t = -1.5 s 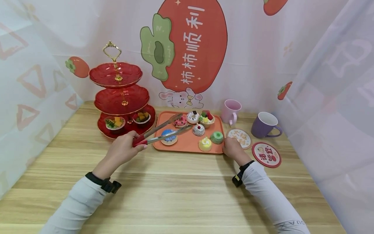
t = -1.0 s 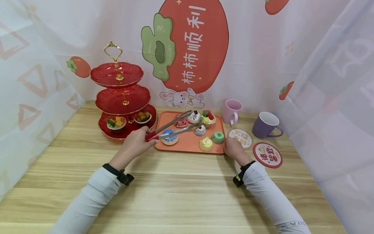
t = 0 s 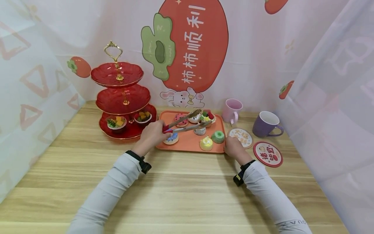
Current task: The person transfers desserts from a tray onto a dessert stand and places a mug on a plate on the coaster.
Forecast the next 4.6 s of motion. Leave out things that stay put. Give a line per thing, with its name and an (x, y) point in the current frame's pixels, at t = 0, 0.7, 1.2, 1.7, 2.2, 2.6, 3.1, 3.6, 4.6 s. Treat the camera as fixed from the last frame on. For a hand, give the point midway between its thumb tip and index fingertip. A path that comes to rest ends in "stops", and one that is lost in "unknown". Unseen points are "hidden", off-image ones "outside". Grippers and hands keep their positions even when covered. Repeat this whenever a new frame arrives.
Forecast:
metal tongs with red handles: (182, 125) (189, 124) (190, 123) (190, 124) (191, 125) (189, 124) (184, 123) (174, 125) (153, 129)
fruit tart with cream and strawberry: (208, 118) (208, 118) (207, 118) (207, 118) (208, 118) (208, 117) (205, 114) (196, 114) (178, 116)
left hand: (165, 134) (175, 131) (177, 129) (177, 131) (177, 132) (176, 132) (170, 132) (160, 133) (137, 141)

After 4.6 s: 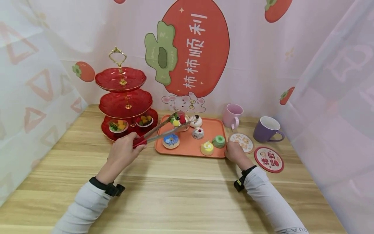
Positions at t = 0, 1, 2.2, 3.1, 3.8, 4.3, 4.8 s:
metal tongs with red handles: (155, 133) (136, 140) (111, 146) (106, 143) (111, 144) (109, 145) hidden
fruit tart with cream and strawberry: (179, 120) (163, 124) (138, 126) (130, 127) (134, 129) stops
left hand: (139, 145) (121, 152) (94, 159) (87, 158) (92, 160) (90, 161) unknown

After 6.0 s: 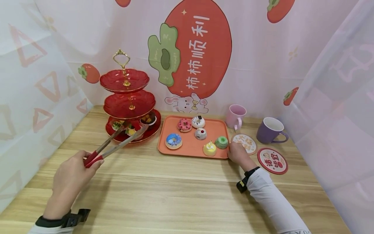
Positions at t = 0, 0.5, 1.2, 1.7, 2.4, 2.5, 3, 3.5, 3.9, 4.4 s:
metal tongs with red handles: (110, 145) (115, 145) (124, 153) (137, 155) (143, 155) (143, 155) (144, 155) (144, 154) (143, 153) (134, 141)
blue frosted donut: (174, 141) (174, 141) (174, 141) (174, 141) (174, 141) (174, 141) (174, 141) (174, 141) (174, 137) (168, 122)
left hand: (92, 162) (95, 164) (105, 167) (117, 169) (125, 168) (125, 167) (127, 167) (127, 167) (125, 164) (117, 153)

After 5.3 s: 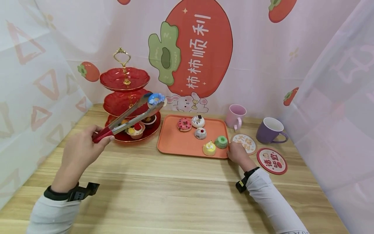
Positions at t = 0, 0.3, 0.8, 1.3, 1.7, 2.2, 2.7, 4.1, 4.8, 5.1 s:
metal tongs with red handles: (122, 122) (119, 120) (119, 116) (120, 116) (120, 115) (121, 116) (121, 117) (145, 125) (154, 132) (158, 134)
blue frosted donut: (156, 100) (151, 98) (146, 97) (144, 97) (145, 97) (143, 100) stops
left hand: (103, 136) (101, 133) (101, 131) (102, 131) (102, 130) (103, 130) (103, 131) (127, 137) (136, 143) (141, 145)

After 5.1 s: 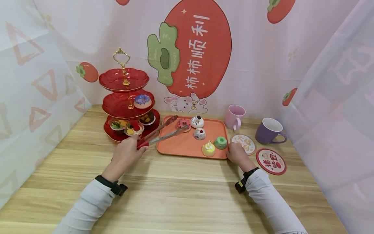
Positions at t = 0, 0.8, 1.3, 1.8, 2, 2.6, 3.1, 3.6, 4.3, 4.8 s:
metal tongs with red handles: (157, 135) (161, 137) (162, 135) (162, 136) (162, 136) (161, 135) (157, 137) (149, 139) (139, 138) (127, 136)
pink frosted donut: (183, 124) (183, 124) (184, 124) (184, 124) (184, 124) (185, 123) (182, 125) (176, 126) (170, 121) (160, 117)
left hand: (140, 146) (145, 147) (147, 145) (148, 145) (148, 145) (145, 146) (139, 148) (130, 150) (120, 150) (107, 149)

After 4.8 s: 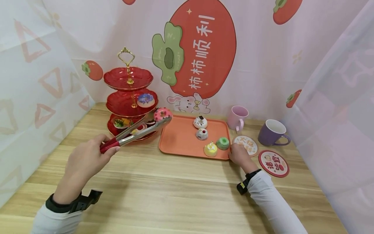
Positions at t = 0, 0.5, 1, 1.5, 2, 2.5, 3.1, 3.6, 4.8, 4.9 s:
metal tongs with red handles: (130, 134) (119, 132) (107, 130) (91, 124) (86, 118) (92, 116) (93, 118) (93, 117) (91, 125) (92, 127)
pink frosted donut: (163, 116) (155, 110) (143, 106) (127, 101) (118, 97) (121, 98) stops
left hand: (111, 147) (99, 145) (86, 145) (70, 143) (65, 135) (74, 130) (75, 132) (74, 132) (67, 144) (69, 145)

